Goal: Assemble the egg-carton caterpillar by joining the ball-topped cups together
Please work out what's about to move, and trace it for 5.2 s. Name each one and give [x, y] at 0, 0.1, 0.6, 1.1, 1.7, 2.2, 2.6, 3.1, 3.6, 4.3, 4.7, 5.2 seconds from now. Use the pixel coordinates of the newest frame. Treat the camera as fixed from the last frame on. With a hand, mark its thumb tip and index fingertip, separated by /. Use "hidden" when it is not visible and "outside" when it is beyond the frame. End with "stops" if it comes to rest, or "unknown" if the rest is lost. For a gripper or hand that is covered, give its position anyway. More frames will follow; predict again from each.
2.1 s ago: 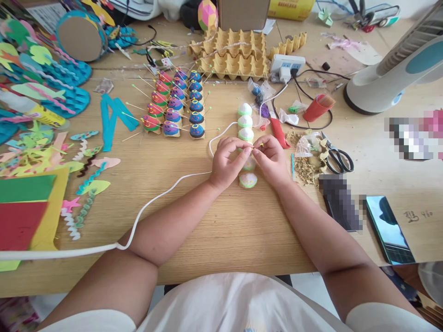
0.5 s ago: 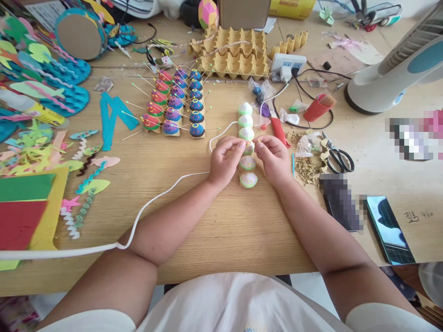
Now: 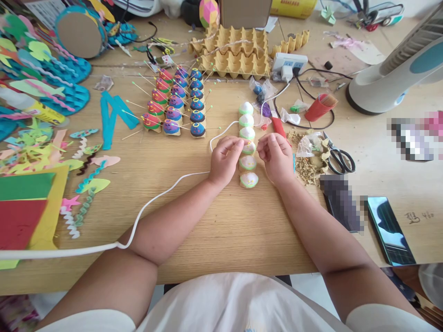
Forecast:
small yellow clay piece: [259, 146] [258, 144] [250, 141] [249, 147] [249, 148] [248, 148] [247, 148] [248, 146] stops
left hand: [244, 138]/[248, 145] [244, 138]/[248, 146] [239, 135]/[248, 148] [235, 131]/[246, 149] [236, 130]/[247, 150] [237, 130]/[247, 150] [237, 131]/[247, 149] [239, 130]/[248, 149] [238, 131]/[249, 149] [241, 135]/[250, 149] stops
right hand: [269, 132]/[261, 143] [264, 134]/[258, 137] [252, 143]/[253, 141] [245, 151]/[245, 147] [248, 150]/[245, 148] [248, 149]/[246, 147] [250, 148]/[246, 147] [250, 145]/[247, 144] [250, 144]/[249, 146] stops

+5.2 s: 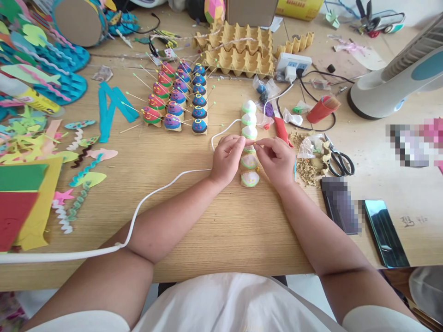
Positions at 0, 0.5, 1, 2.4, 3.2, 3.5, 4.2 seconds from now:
small yellow clay piece: [253, 144] [253, 139] [252, 142] [252, 144] [253, 141] [254, 151] [258, 169]
left hand: [245, 134]/[253, 148] [248, 136]/[254, 142] [245, 137]/[251, 139] [245, 138]/[250, 138] stops
right hand: [255, 143]/[252, 147] [258, 140]/[256, 142] [255, 143]/[253, 145] [254, 147]/[251, 147] [260, 146]/[254, 144] [266, 139]/[262, 134] [261, 171]/[256, 165]

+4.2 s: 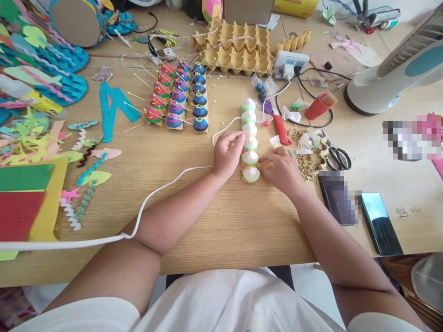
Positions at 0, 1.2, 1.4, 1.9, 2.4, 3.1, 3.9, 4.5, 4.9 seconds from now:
small yellow clay piece: [258, 166] [260, 142] [259, 143] [258, 143] [258, 141] [263, 145] stops
right hand: [262, 167]/[257, 162] [264, 141]/[268, 134] [264, 140]/[263, 139] [267, 137]/[270, 138] [265, 140]/[269, 137] [269, 136]/[268, 142] [276, 133]/[270, 152] [270, 137]/[267, 147] [273, 134]/[265, 148]

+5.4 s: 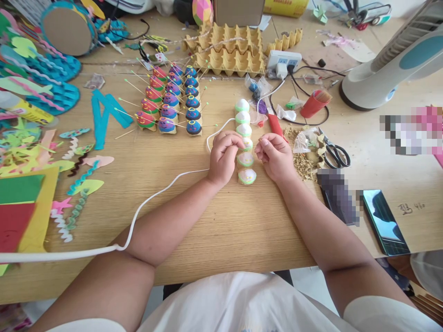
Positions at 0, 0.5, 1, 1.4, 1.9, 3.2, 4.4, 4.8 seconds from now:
left hand: [236, 139]/[242, 150] [256, 147]/[253, 138] [256, 148]/[255, 146] [257, 148]/[255, 144] [257, 150]/[257, 147] [257, 150]/[254, 144] [245, 139]/[249, 146] [241, 137]/[246, 143]
right hand: [261, 138]/[260, 141] [269, 133]/[260, 151] [270, 137]/[255, 154] [260, 142]/[259, 155] [262, 141]/[259, 159] [258, 144]/[257, 151] [258, 142]/[255, 147] [262, 139]/[257, 151]

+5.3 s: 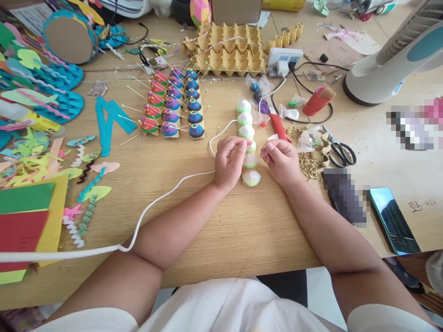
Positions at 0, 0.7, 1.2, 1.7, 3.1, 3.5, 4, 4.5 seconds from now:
left hand: [246, 140]/[251, 146] [255, 145]/[257, 147] [254, 146]/[256, 147] [260, 151]/[260, 150] stops
right hand: [265, 143]/[264, 152] [265, 143]/[258, 154] [267, 142]/[258, 160] [265, 143]/[259, 162] stops

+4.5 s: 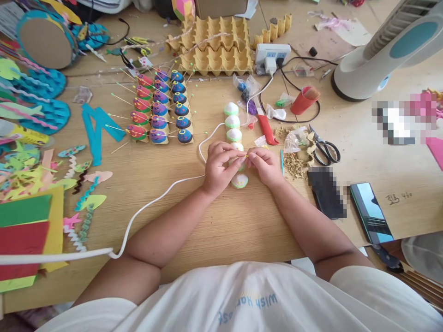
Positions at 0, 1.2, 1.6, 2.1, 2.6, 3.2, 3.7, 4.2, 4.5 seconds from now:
left hand: [245, 157]/[246, 155] [243, 156]/[245, 154] [243, 156]/[245, 154] [242, 156]/[244, 153] [242, 156]/[245, 154] [243, 157]/[246, 151] [244, 158]/[247, 152] [226, 146]/[227, 140] [232, 149]/[235, 148]
right hand: [248, 153]/[248, 165] [247, 154]/[244, 161] [246, 155]/[246, 159] [244, 156]/[245, 159] [245, 155]/[247, 158] [246, 154]/[248, 158] [246, 153]/[249, 157] [246, 149]/[248, 146] [244, 149]/[245, 149]

